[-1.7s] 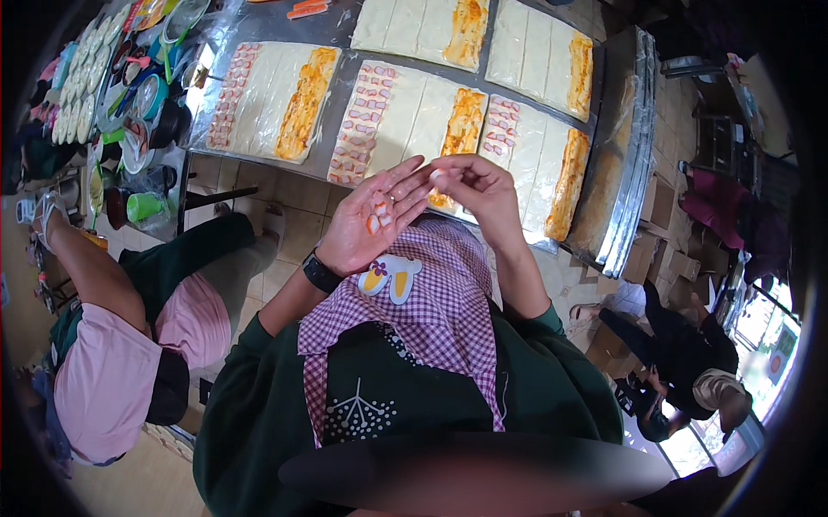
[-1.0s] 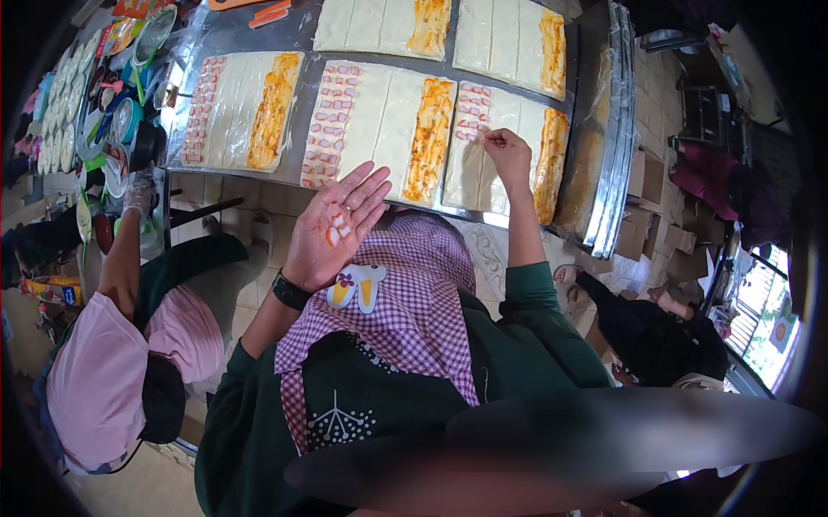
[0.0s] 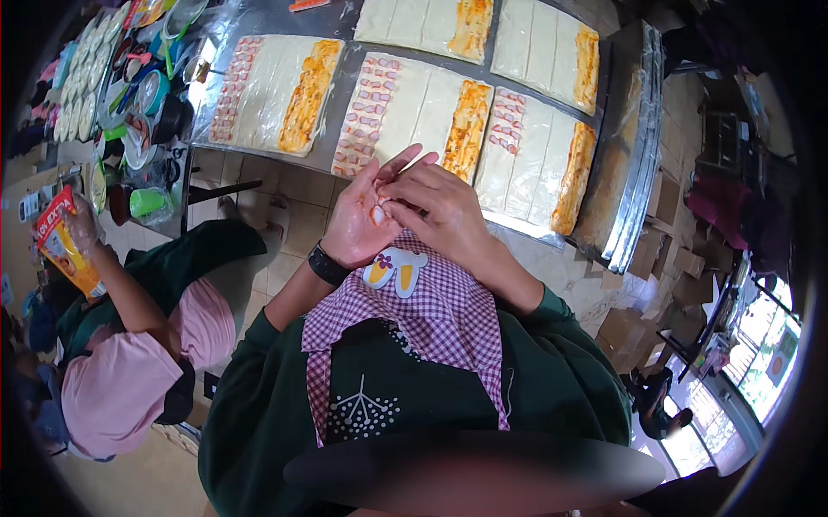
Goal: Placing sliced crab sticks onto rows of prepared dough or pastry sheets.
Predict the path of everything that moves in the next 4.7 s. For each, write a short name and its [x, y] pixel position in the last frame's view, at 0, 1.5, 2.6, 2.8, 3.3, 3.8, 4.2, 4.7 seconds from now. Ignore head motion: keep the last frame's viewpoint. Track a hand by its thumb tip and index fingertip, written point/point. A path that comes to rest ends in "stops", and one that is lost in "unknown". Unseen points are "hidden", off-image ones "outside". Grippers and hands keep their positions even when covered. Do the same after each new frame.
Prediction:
crab stick slice: hidden [386, 209] [490, 162] [502, 157] stops
crab stick slice: hidden hidden [371, 210] [375, 209] [418, 187] [510, 153] stops
left hand: [375, 156]/[424, 149] [367, 154]/[414, 143] [363, 156]/[407, 143] [367, 156]/[413, 144] [358, 157]/[403, 146] [355, 155]/[400, 145] unknown
right hand: [393, 208]/[390, 191] [402, 214]/[397, 197] [495, 154]/[498, 148] [420, 193]/[416, 178] [433, 189]/[436, 177] [513, 160]/[519, 159] [512, 164]/[517, 162] [507, 165]/[512, 158]

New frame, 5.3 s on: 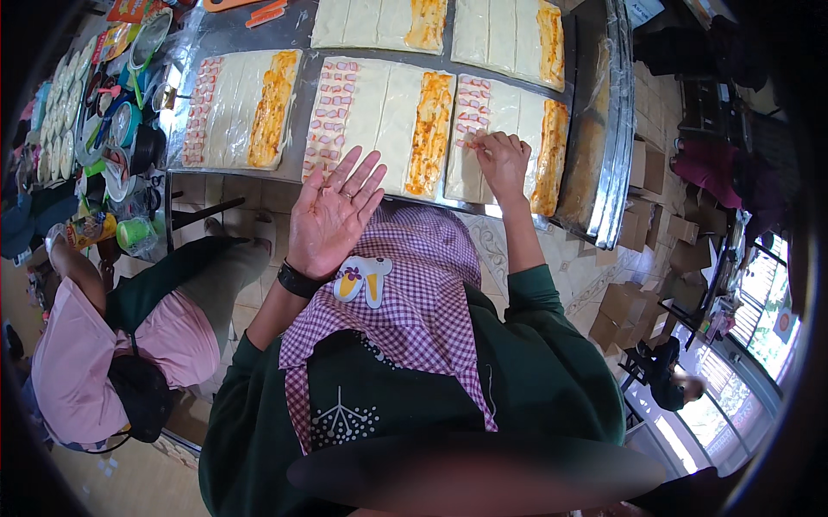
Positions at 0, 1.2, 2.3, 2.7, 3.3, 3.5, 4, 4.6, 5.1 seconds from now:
right hand: [479, 150]/[479, 142] [483, 148]/[487, 143] [482, 151]/[483, 145] [494, 147]/[488, 140] [501, 160]/[492, 147] [493, 158]/[484, 145] [495, 158]/[489, 148] [486, 164]/[492, 154] [485, 160]/[490, 150]

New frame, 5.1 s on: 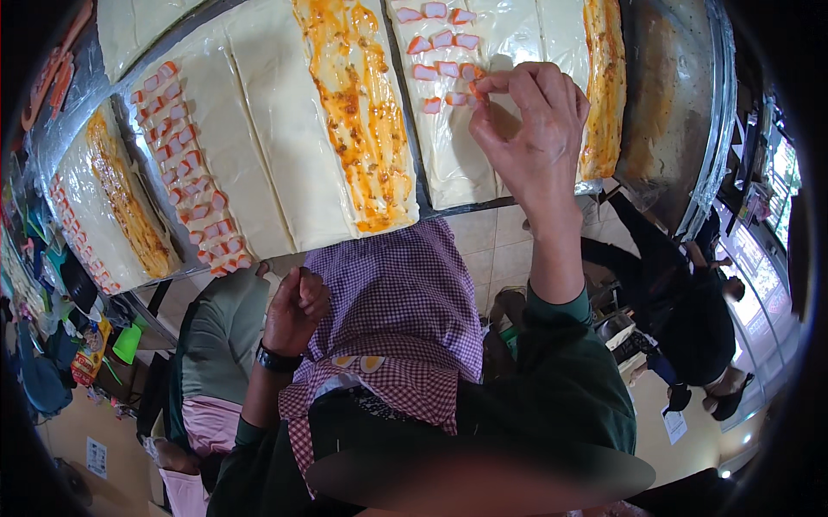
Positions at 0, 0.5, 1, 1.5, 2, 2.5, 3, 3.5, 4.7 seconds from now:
left hand: [292, 266]/[300, 297] [287, 264]/[295, 295] [286, 265]/[294, 295] [284, 264]/[291, 294] [284, 263]/[291, 293] [280, 261]/[288, 289] [280, 260]/[287, 289] [280, 259]/[287, 288] [267, 260]/[279, 295]
right hand: [484, 107]/[490, 91] [479, 103]/[490, 95] [486, 126]/[492, 113] [500, 121]/[510, 110] [504, 120]/[511, 110] [505, 113]/[509, 101] [504, 128]/[507, 116] [477, 108]/[487, 93] [506, 133]/[499, 108]

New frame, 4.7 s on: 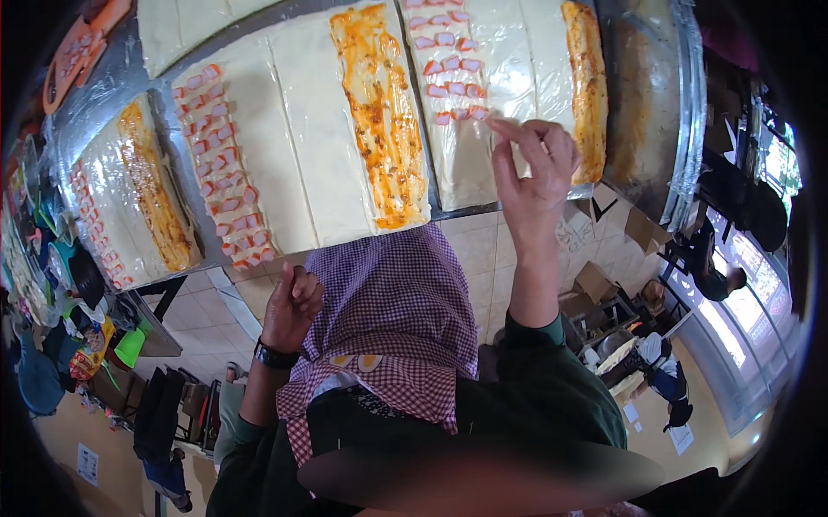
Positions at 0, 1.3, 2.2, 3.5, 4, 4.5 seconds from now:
left hand: [283, 261]/[293, 294] [232, 333]/[246, 346] [215, 375]/[214, 362] [82, 273]/[75, 265] [108, 42]/[93, 20] [120, 24]/[117, 8]
right hand: [502, 146]/[497, 124] [467, 66]/[444, 37] [210, 274]/[185, 276] [180, 230]/[163, 218] [273, 325]/[262, 307] [308, 352]/[302, 337]

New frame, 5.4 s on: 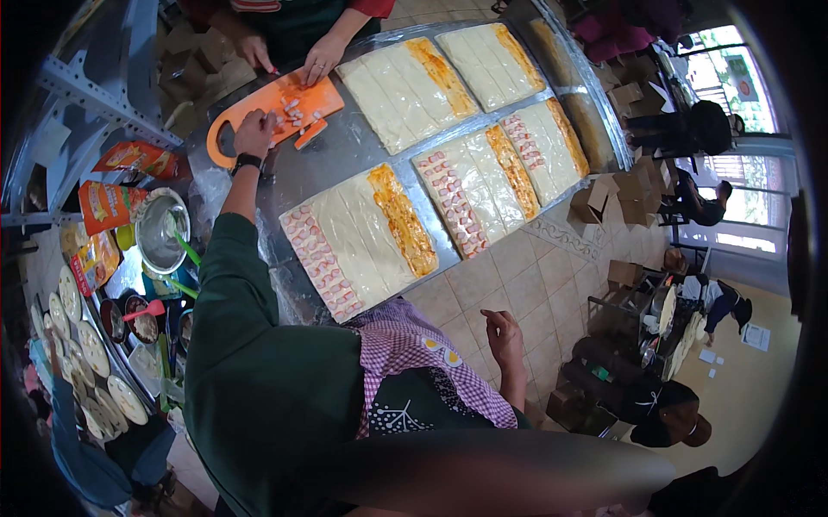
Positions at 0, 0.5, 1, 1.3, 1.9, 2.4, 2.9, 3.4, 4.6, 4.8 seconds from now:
handful of crab stick slices: [273, 121] [251, 121] [270, 130] [274, 133] [307, 156] [355, 190] [525, 284] [552, 251] [533, 195] [534, 189]
left hand: [272, 112]/[263, 120] [240, 104]/[249, 108] [265, 112]/[271, 111] [269, 121]/[267, 128] [269, 116]/[261, 110] [338, 158]/[350, 153] [509, 267]/[520, 258] [533, 241]/[538, 236] [514, 204]/[505, 188] [514, 199]/[506, 180]
right hand: [490, 321]/[485, 311] [486, 320]/[480, 310] [486, 325]/[481, 315] [485, 325]/[480, 315] [484, 325]/[479, 316] [482, 317]/[479, 306] [522, 284]/[524, 268] [548, 254]/[544, 241] [527, 185]/[526, 180] [531, 186]/[529, 178]

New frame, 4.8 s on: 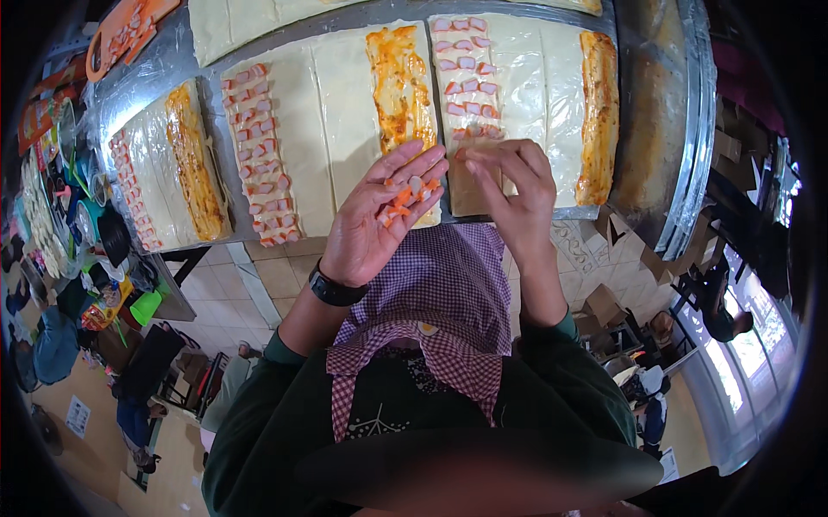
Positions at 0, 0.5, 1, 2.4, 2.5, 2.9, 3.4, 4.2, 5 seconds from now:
handful of crab stick slices: [406, 199] [427, 195] [425, 192] [432, 208] [431, 208] [431, 205] [443, 218] [399, 226] [421, 227]
crab stick slice: hidden [448, 190] [460, 189] [472, 154] stops
crab stick slice: hidden hidden hidden hidden hidden hidden [455, 208] [472, 180] hidden
left hand: [396, 187]/[418, 140] [426, 187]/[439, 137] [426, 183]/[439, 137] [439, 194]/[454, 152] [440, 194]/[454, 151] [439, 191]/[451, 149] [427, 181]/[463, 158] [379, 199]/[419, 168] [400, 187]/[448, 160]
right hand: [473, 172]/[474, 155] [454, 204]/[460, 183] [463, 197]/[472, 182] [498, 168]/[508, 156] [495, 163]/[505, 152] [492, 159]/[501, 149] [465, 224]/[464, 195] [477, 192]/[485, 174] [434, 223]/[439, 202]

